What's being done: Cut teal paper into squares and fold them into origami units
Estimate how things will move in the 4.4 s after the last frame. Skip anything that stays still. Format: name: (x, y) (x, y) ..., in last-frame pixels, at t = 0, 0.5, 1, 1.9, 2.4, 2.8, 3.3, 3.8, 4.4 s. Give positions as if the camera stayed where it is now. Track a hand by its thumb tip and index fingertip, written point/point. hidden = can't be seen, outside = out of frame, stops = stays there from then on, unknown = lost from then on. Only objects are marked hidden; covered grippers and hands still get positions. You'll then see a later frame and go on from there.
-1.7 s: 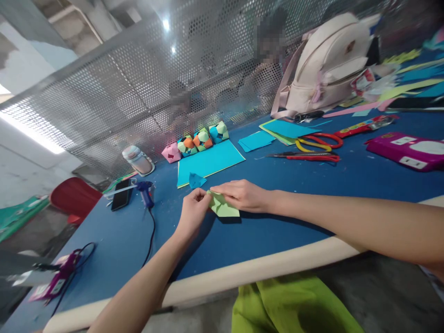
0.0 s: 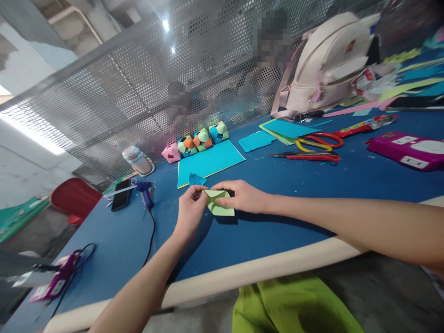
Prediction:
right hand: (217, 202)/(209, 193) (221, 194)/(216, 197) (221, 192)/(219, 197) (220, 193)/(216, 195) (222, 200)/(209, 195) (218, 195)/(212, 192) (221, 192)/(221, 198) (216, 196)/(217, 198) (215, 196)/(217, 200)

